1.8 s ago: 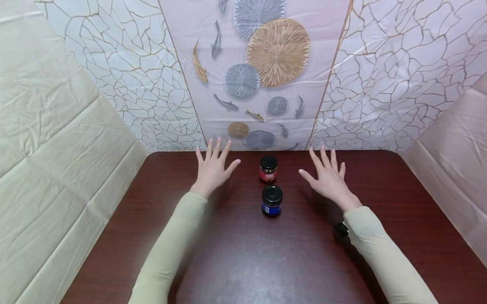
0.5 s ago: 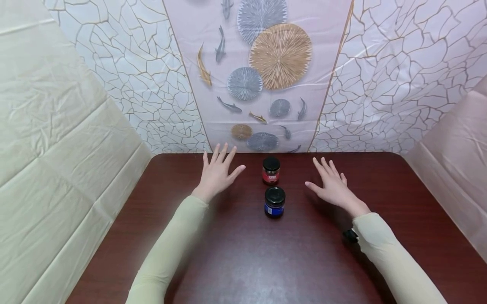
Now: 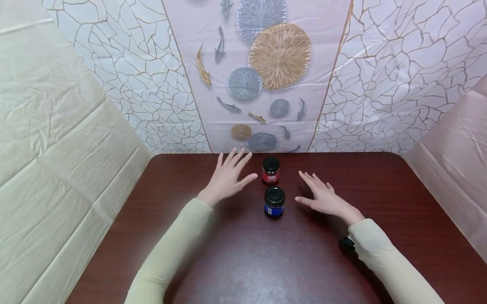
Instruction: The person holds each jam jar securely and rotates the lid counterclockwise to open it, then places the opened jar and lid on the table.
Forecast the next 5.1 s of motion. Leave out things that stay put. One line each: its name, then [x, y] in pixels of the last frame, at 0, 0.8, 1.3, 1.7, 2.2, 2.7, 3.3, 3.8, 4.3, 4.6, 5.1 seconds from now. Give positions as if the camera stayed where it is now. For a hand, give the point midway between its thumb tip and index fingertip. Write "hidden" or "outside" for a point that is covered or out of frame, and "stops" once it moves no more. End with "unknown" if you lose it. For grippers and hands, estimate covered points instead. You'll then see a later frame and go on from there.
glass jam jar with blue label: [274, 206] [274, 206] [274, 206] [274, 206] [274, 206] [275, 207] [275, 207] [276, 204] [279, 197] [280, 193] [280, 193]
black jar lid with white underside: [275, 195] [275, 195] [275, 195] [275, 195] [275, 195] [275, 196] [274, 196] [276, 192] [278, 184] [278, 179] [277, 178]
left hand: [258, 164] [273, 178] [277, 184] [279, 187] [279, 192] [280, 195] [279, 196] [281, 193] [283, 185] [283, 181] [281, 180]
right hand: [301, 184] [290, 200] [285, 204] [282, 203] [278, 202] [277, 200] [275, 203] [276, 200] [279, 191] stops

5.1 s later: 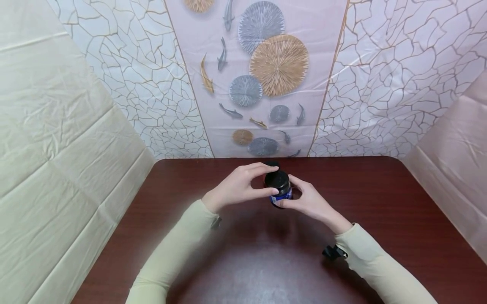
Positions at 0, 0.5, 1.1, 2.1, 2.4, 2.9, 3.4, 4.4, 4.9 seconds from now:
glass jam jar with blue label: [281, 194] [280, 200] [283, 200] [285, 197] [284, 207] stops
black jar lid with white underside: [277, 180] [275, 186] [276, 187] [278, 184] [276, 193] stops
left hand: [281, 181] [282, 187] [283, 190] [282, 187] [283, 195] [283, 197] stops
right hand: [280, 190] [279, 195] [279, 198] [280, 195] [279, 203] stops

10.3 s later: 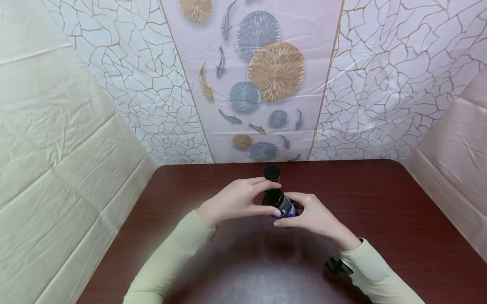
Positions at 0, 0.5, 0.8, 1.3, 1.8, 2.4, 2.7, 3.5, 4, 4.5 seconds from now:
black jar lid with white underside: [272, 198] [273, 200] [275, 201] [274, 200] [274, 193] [270, 184] [269, 182] [253, 169] [234, 164] [222, 161]
left hand: [282, 200] [281, 202] [281, 204] [281, 202] [281, 195] [277, 185] [275, 184] [259, 170] [242, 164] [231, 162]

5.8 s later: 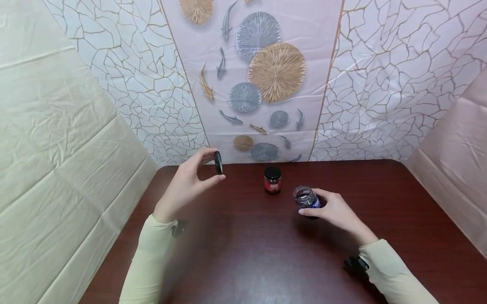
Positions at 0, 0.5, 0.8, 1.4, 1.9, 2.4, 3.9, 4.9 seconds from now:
glass jam jar with blue label: [307, 201] [319, 199] [324, 198] [333, 199] [342, 196] [351, 193] [363, 190] [363, 191]
black jar lid with white underside: [218, 163] [220, 163] [223, 163] [227, 164] [228, 165] [228, 164] [228, 165] [223, 164]
right hand: [306, 200] [318, 197] [323, 197] [333, 197] [341, 194] [349, 191] [362, 188] [361, 188]

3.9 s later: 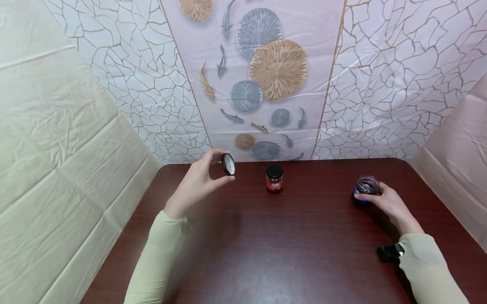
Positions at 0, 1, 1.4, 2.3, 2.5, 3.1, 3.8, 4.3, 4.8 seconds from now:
black jar lid with white underside: [228, 165] [224, 163] [222, 163] [204, 163] [199, 165] [191, 171] [191, 177] [193, 183] [193, 186]
left hand: [236, 166] [231, 165] [230, 164] [211, 164] [206, 164] [197, 169] [195, 176] [197, 181] unknown

